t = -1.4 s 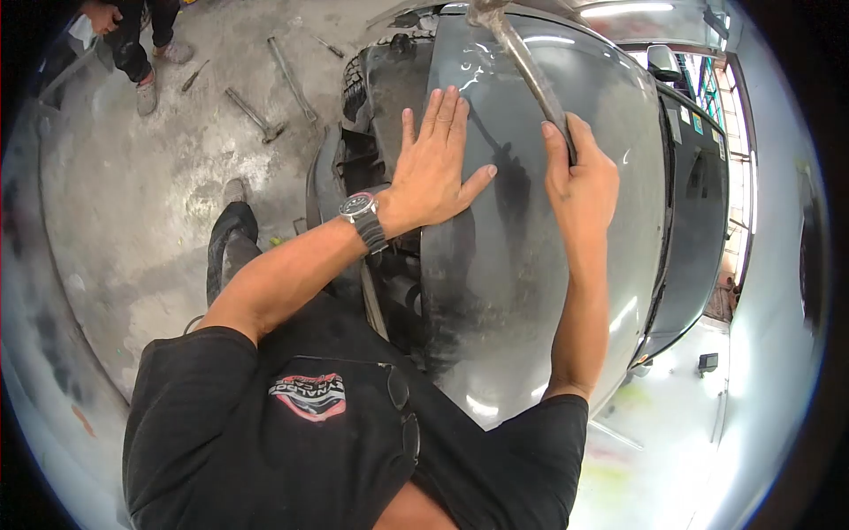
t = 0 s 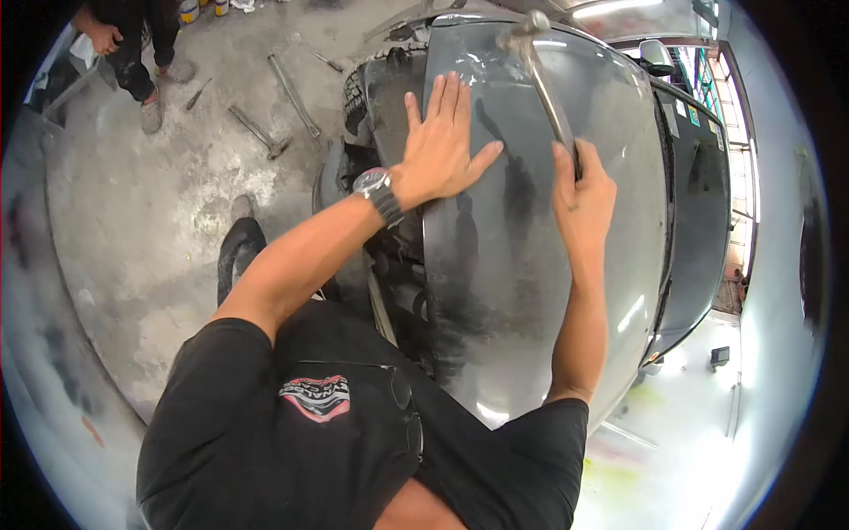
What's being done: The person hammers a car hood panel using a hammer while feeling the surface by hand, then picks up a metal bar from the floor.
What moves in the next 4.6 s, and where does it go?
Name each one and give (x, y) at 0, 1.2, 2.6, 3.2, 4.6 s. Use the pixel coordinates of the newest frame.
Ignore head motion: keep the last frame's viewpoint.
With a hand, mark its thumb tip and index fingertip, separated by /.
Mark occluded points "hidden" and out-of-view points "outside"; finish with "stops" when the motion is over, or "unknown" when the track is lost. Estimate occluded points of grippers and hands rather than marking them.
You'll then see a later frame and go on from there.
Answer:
metal-handled hammer: (548, 98) (448, 301) hidden (159, 233) (270, 176)
left hand: (496, 148)/(460, 84) (522, 111)/(542, 65) (176, 133)/(166, 140) (202, 62)/(204, 60) (273, 79)/(282, 73)
right hand: (558, 144)/(568, 150) (415, 339)/(399, 328) (165, 273)/(152, 275) (146, 211)/(135, 223) (262, 159)/(259, 158)

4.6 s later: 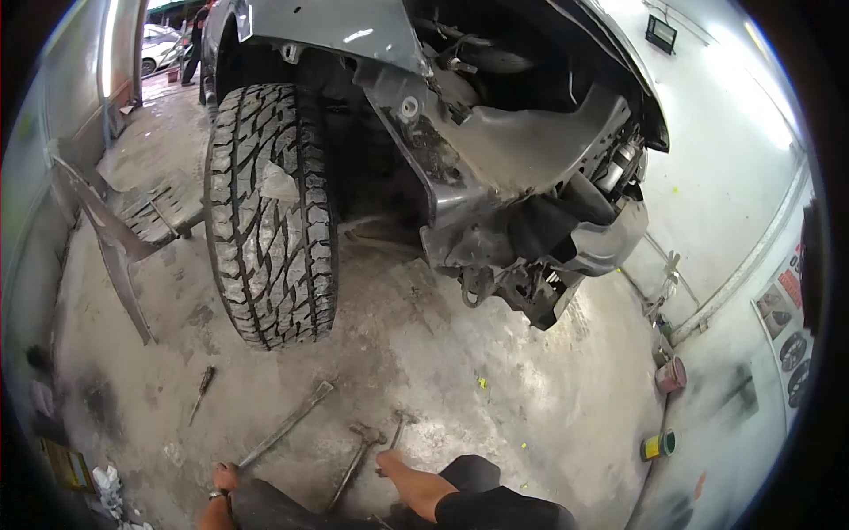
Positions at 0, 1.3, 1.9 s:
metal-handled hammer: (395, 437) (425, 491) (425, 491)
long metal bar with flattened end: (276, 436) (387, 348) (528, 308)
left hand: (246, 475)/(230, 464) (316, 489)/(317, 495) (519, 473)/(490, 474)
right hand: (379, 455)/(377, 459) (391, 446)/(376, 445) (571, 435)/(556, 406)

